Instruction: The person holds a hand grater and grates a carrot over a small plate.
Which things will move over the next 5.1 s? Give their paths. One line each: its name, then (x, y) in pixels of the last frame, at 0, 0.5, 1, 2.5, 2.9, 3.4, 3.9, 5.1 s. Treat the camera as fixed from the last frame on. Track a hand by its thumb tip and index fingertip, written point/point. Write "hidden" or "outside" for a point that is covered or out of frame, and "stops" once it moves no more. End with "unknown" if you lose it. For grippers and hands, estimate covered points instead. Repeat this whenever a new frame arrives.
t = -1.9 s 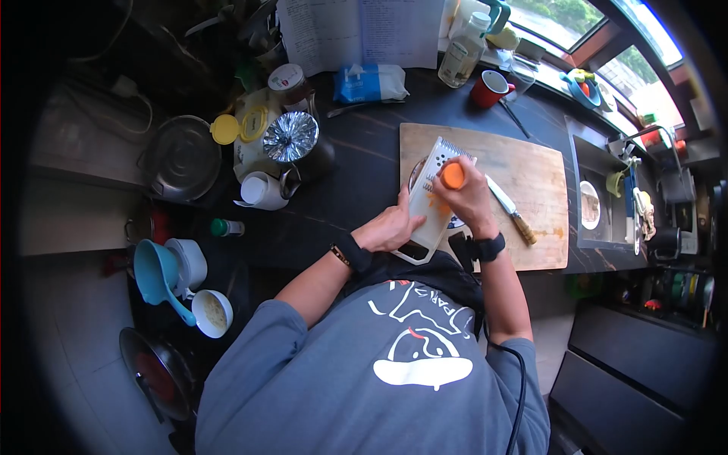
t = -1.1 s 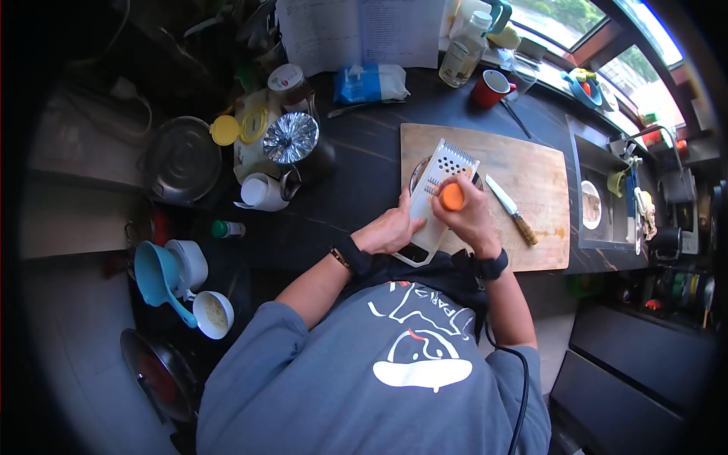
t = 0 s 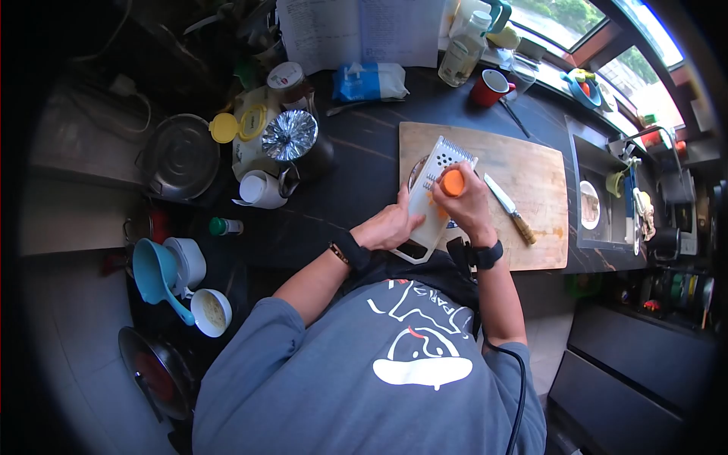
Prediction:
orange carrot piece: (453, 182) (446, 192) (445, 195) (454, 187) (457, 177) (449, 176) (439, 194) (479, 162)
right hand: (435, 183)/(446, 174) (432, 195)/(441, 182) (433, 195)/(441, 182) (437, 191)/(447, 180) (439, 182)/(449, 172) (433, 180)/(445, 169) (426, 195)/(435, 183) (458, 166)/(474, 155)

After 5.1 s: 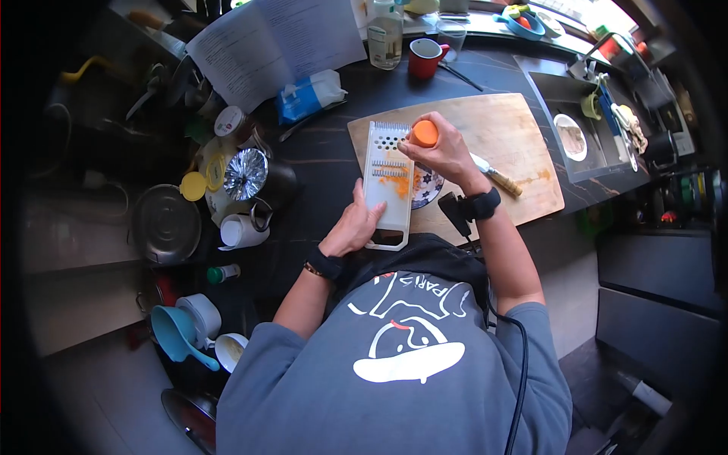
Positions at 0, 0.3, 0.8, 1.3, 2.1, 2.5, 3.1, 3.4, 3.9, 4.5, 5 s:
orange carrot piece: (423, 134) (411, 163) (406, 149) (405, 163) (408, 161) (411, 154) (412, 158) (409, 166) (418, 147) (414, 151) (413, 150)
left hand: (383, 205)/(359, 180) (390, 206)/(366, 179) (388, 204)/(369, 175) (389, 204)/(370, 174) (390, 206)/(372, 178) stops
right hand: (402, 145)/(417, 128) (396, 174)/(408, 150) (395, 158)/(409, 135) (396, 166)/(406, 144) (397, 171)/(407, 146) (399, 166)/(409, 141) (402, 166)/(411, 143) (398, 176)/(407, 153) (404, 161)/(414, 140) stops

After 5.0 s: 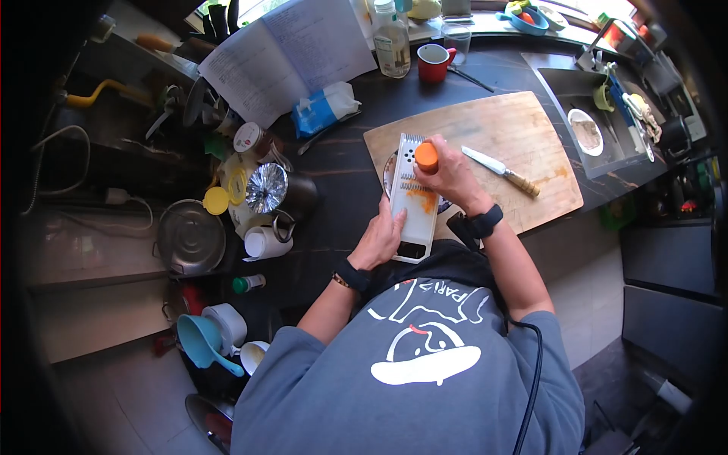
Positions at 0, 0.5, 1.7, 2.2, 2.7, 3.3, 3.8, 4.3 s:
white flat hand grater: (415, 197) (414, 192) (421, 197) (420, 196) (417, 197) (396, 208) (357, 247) (352, 246)
orange carrot piece: (427, 157) (420, 164) (425, 168) (425, 165) (445, 153) (404, 170) (350, 217) (344, 238)
small blue-patterned plate: (419, 181) (419, 181) (419, 181) (419, 181) (420, 179) (388, 192) (341, 238) (340, 241)
left hand: (407, 212)/(392, 187) (401, 203)/(404, 216) (405, 206)/(404, 213) (405, 205)/(404, 207) (407, 204)/(402, 194) (384, 219)/(378, 201) (347, 263)/(339, 248) (344, 259)/(343, 255)
right hand: (417, 166)/(427, 142) (410, 176)/(417, 152) (416, 179)/(421, 152) (414, 175)/(421, 152) (426, 167)/(444, 145) (392, 186)/(401, 156) (346, 234)/(342, 205) (338, 252)/(341, 228)

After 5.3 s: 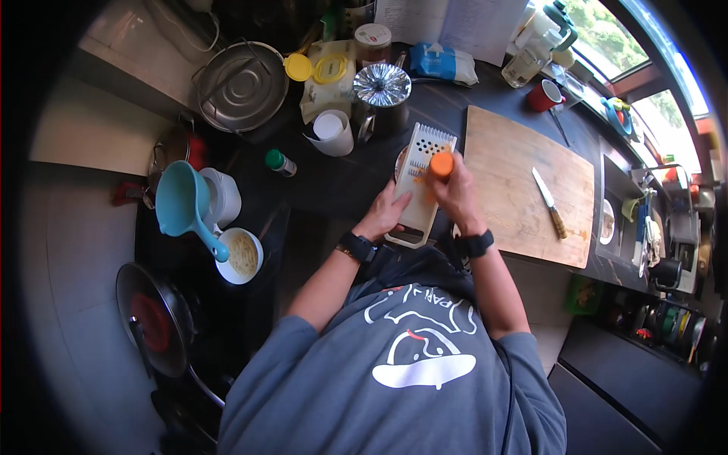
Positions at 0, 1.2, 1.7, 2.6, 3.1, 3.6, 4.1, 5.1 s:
orange carrot piece: (441, 165) (445, 170) (456, 154) (446, 175) (440, 164) (434, 179) stops
left hand: (411, 195)/(404, 171) (412, 197)/(410, 193) stops
right hand: (425, 172)/(442, 157) (426, 177)/(444, 162) (439, 159)/(455, 147) (430, 177)/(444, 162) (423, 176)/(438, 160) (420, 188)/(433, 170) stops

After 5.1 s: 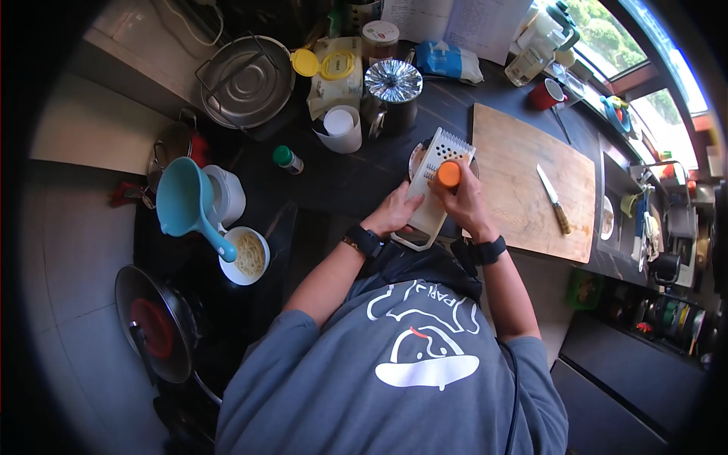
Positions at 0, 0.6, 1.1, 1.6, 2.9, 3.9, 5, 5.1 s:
orange carrot piece: (448, 174) (460, 160) (453, 175) (456, 160) (447, 178) (457, 164) (457, 174) (452, 178)
right hand: (434, 182)/(447, 163) (444, 167)/(457, 153) (439, 180)/(453, 163) (439, 171)/(453, 156) (433, 184)/(446, 167) (442, 168)/(456, 154) (441, 181)/(455, 165) (439, 183)/(452, 166)

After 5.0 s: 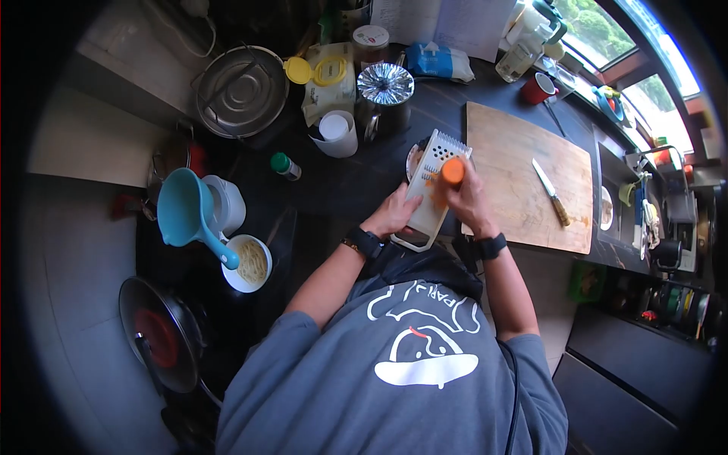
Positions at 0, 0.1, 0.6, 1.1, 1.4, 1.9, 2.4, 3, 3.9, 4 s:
orange carrot piece: (453, 172) (448, 177) (460, 155) (446, 175) (456, 165) (454, 172) (466, 155) (456, 165) (454, 169) (451, 175)
right hand: (438, 180)/(450, 163) (436, 181)/(448, 165) (442, 169)/(454, 154) (434, 183)/(446, 166) (442, 170)/(456, 153) (438, 178)/(450, 161) (448, 159)/(461, 148) (437, 171)/(450, 157) (437, 174)/(449, 158) (435, 181)/(446, 164)

